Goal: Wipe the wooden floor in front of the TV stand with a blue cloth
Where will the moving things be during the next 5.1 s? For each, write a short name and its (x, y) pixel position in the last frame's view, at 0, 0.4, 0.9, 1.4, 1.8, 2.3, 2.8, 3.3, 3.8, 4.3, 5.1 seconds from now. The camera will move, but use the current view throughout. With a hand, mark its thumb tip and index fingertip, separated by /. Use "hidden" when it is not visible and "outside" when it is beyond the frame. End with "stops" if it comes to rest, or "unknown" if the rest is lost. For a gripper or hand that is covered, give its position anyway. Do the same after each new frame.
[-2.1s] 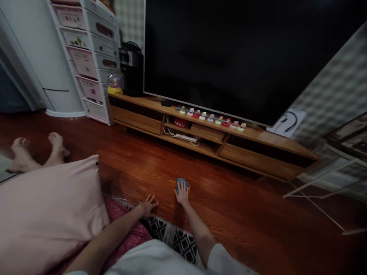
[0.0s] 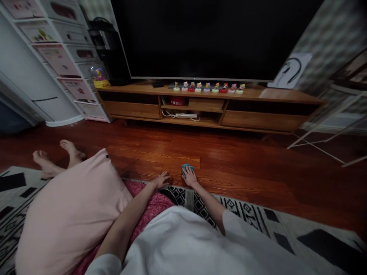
blue cloth: (187, 170) (185, 178) (185, 166) (187, 180) (186, 168) (185, 172) (183, 181) (184, 166) (183, 181) (180, 174) (183, 178)
right hand: (182, 177)/(182, 169) (182, 186)/(180, 178) (180, 171)/(180, 165) (183, 188)/(181, 179) (181, 175)/(181, 168) (181, 178)/(180, 171) (180, 190)/(178, 181) (180, 171)/(180, 164) (179, 190)/(177, 180) (176, 184)/(174, 175) (180, 186)/(178, 177)

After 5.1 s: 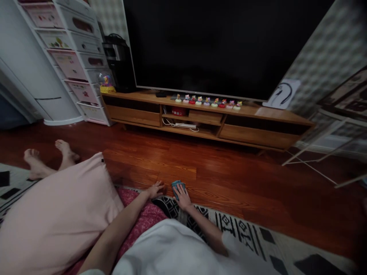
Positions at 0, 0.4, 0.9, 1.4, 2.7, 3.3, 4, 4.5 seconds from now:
blue cloth: (178, 188) (195, 177) (183, 194) (187, 176) (178, 183) (174, 193) (171, 184) (186, 176)
right hand: (174, 197)/(173, 187) (188, 181)/(190, 175) (178, 202)/(177, 192) (181, 182)/(182, 175) (172, 191)/(172, 182) (171, 204)/(169, 194) (168, 193)/(166, 185) (181, 182)/(181, 175)

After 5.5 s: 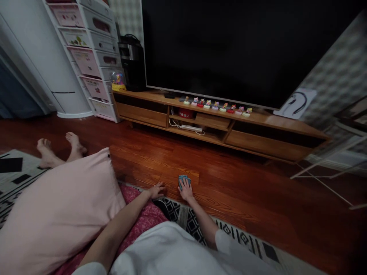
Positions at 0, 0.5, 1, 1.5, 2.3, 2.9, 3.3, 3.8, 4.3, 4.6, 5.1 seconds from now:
blue cloth: (184, 181) (187, 182) (187, 195) (194, 179) (200, 183) (198, 184) (195, 198) (197, 182) (205, 199) (207, 184) (215, 197)
right hand: (179, 188)/(179, 180) (181, 189)/(182, 181) (182, 203)/(182, 193) (188, 184)/(190, 177) (194, 187)/(197, 180) (192, 188)/(193, 181) (189, 204)/(190, 194) (190, 187)/(192, 179) (199, 205)/(200, 196) (199, 187)/(203, 182) (207, 202)/(210, 194)

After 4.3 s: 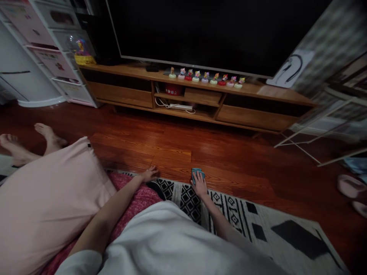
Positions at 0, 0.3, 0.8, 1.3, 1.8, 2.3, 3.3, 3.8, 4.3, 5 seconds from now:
blue cloth: (198, 175) (199, 162) (207, 172) (181, 169) (175, 157) (168, 170) (169, 159) (173, 176) (169, 159) (160, 157)
right hand: (192, 181)/(193, 173) (192, 165)/(195, 160) (200, 177)/(202, 170) (176, 176)/(176, 168) (169, 163)/(170, 156) (165, 178)/(163, 171) (165, 165)/(165, 159) (169, 184)/(167, 176) (164, 166)/(164, 159) (156, 164)/(155, 157)

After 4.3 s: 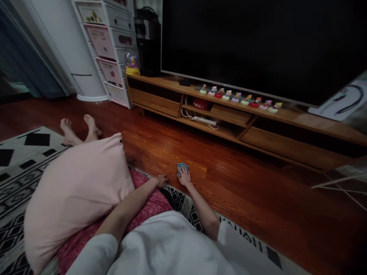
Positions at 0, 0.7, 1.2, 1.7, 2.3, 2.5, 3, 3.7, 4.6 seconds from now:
blue cloth: (183, 169) (174, 165) (182, 188) (185, 169) (187, 181) (190, 170) (195, 195) (200, 187) (225, 192)
right hand: (177, 175)/(178, 168) (170, 171)/(170, 164) (178, 197)/(176, 187) (180, 175)/(180, 168) (182, 188)/(182, 180) (185, 176)/(186, 168) (187, 200)/(189, 191) (191, 191)/(193, 182) (216, 191)/(223, 186)

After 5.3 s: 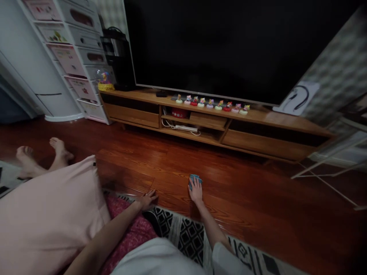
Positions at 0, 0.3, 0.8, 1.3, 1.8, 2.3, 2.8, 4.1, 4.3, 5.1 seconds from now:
blue cloth: (195, 182) (222, 191) (185, 177) (232, 189) (201, 199) (199, 192) (197, 189) (190, 203) (190, 190) (188, 187)
left hand: (152, 207)/(158, 196) (162, 211)/(168, 198) (173, 219)/(179, 202) (170, 219)/(179, 201) (167, 221)/(178, 200) (172, 219)/(180, 200) (170, 219)/(177, 201) (163, 216)/(171, 202) stops
right hand: (189, 186)/(190, 179) (214, 189)/(219, 184) (182, 184)/(181, 175) (225, 188)/(229, 183) (194, 204)/(196, 194) (192, 197)/(194, 188) (190, 194)/(193, 185) (183, 212)/(184, 200) (183, 197)/(185, 187) (181, 194)/(182, 185)

